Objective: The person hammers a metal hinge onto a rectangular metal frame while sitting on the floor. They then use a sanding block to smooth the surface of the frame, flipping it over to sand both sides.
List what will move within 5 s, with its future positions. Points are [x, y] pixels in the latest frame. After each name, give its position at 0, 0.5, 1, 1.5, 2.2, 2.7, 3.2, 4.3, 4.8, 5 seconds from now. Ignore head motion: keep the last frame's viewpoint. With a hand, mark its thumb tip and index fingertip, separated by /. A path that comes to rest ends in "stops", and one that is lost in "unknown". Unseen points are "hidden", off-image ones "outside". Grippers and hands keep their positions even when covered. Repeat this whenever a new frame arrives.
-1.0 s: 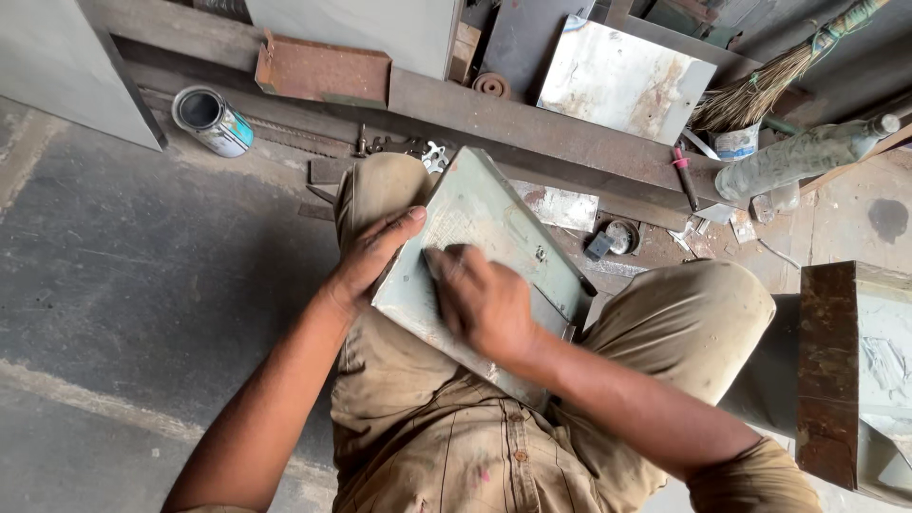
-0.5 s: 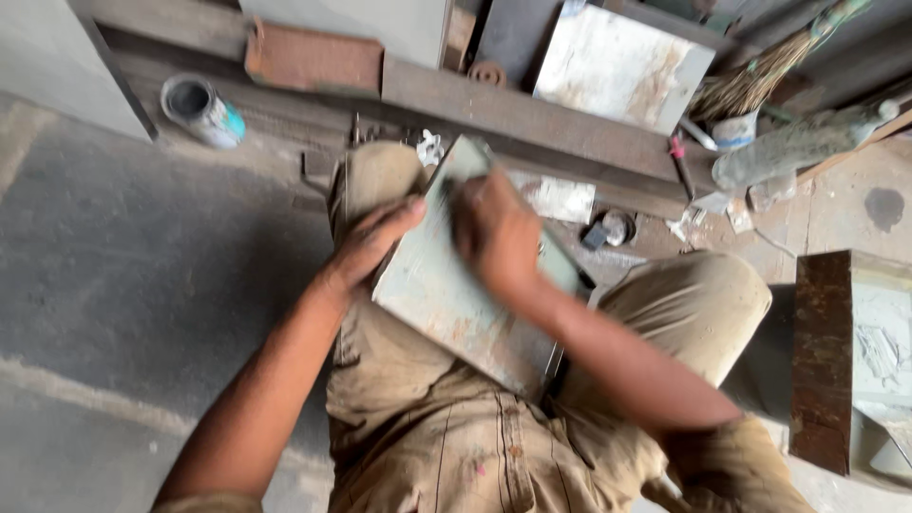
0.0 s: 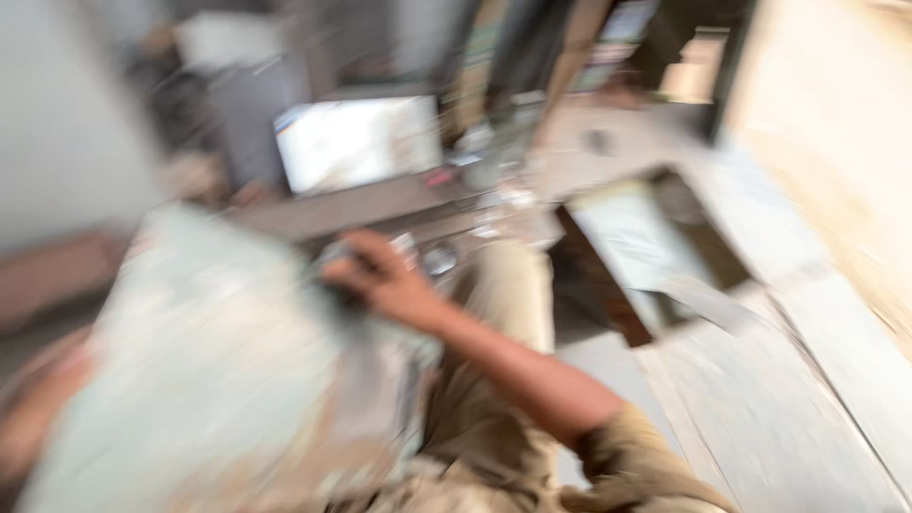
pale green rectangular metal panel: [228, 378] [295, 352] [200, 367] [189, 398] [247, 376] [259, 364] [265, 364] [270, 366] [262, 367] [270, 371]
small dark sanding pad: [328, 266] [334, 291] [228, 268] [187, 314] [190, 295] [187, 334] [180, 340] [196, 336] [213, 343] [230, 276]
left hand: [106, 336]/[140, 318] [133, 266]/[184, 253] [58, 196]/[113, 213] [53, 227]/[117, 244] [180, 217]/[208, 246] [200, 222]/[220, 245] [206, 224]/[225, 247] [213, 224]/[224, 246] [205, 226]/[223, 248] [213, 229]/[225, 249]
right hand: [327, 285]/[340, 247] [331, 289]/[344, 288] [235, 282]/[239, 267] [201, 332]/[161, 312] [201, 321]/[171, 297] [207, 329]/[184, 309] [216, 325]/[187, 304] [218, 327]/[199, 311] [232, 321]/[209, 315] [243, 309]/[226, 298]

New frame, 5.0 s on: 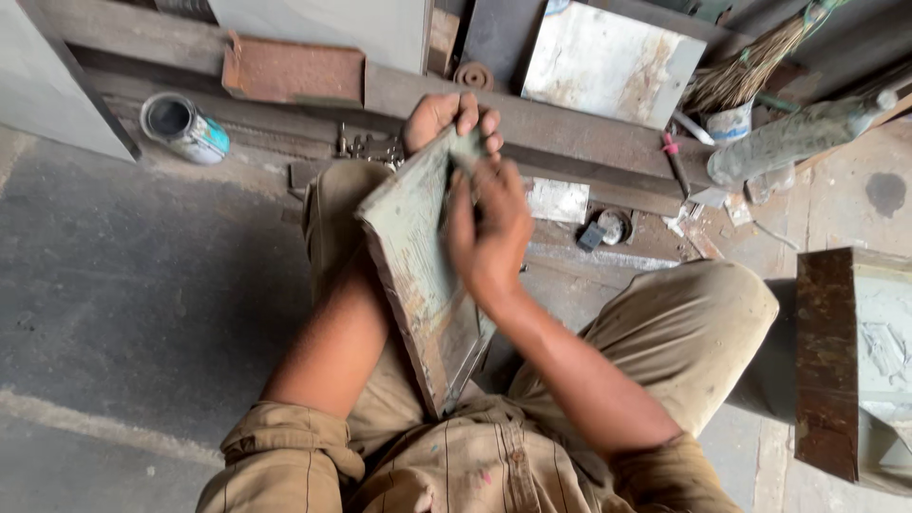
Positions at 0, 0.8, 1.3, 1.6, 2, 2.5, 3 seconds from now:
small dark sanding pad: [463, 162] [451, 206] [406, 263] [449, 220] [499, 166] [487, 186] [461, 209]
left hand: [456, 100]/[457, 127] [457, 102]/[455, 126] [454, 98]/[462, 131] [463, 107]/[467, 133] [461, 104]/[466, 134] [474, 112]/[469, 138] [478, 115]/[470, 139]
right hand: [456, 202]/[450, 183] [447, 240]/[441, 226] [444, 259]/[433, 240] [469, 218]/[465, 203] [486, 198]/[484, 188] [479, 200]/[479, 187] [469, 212]/[472, 192]

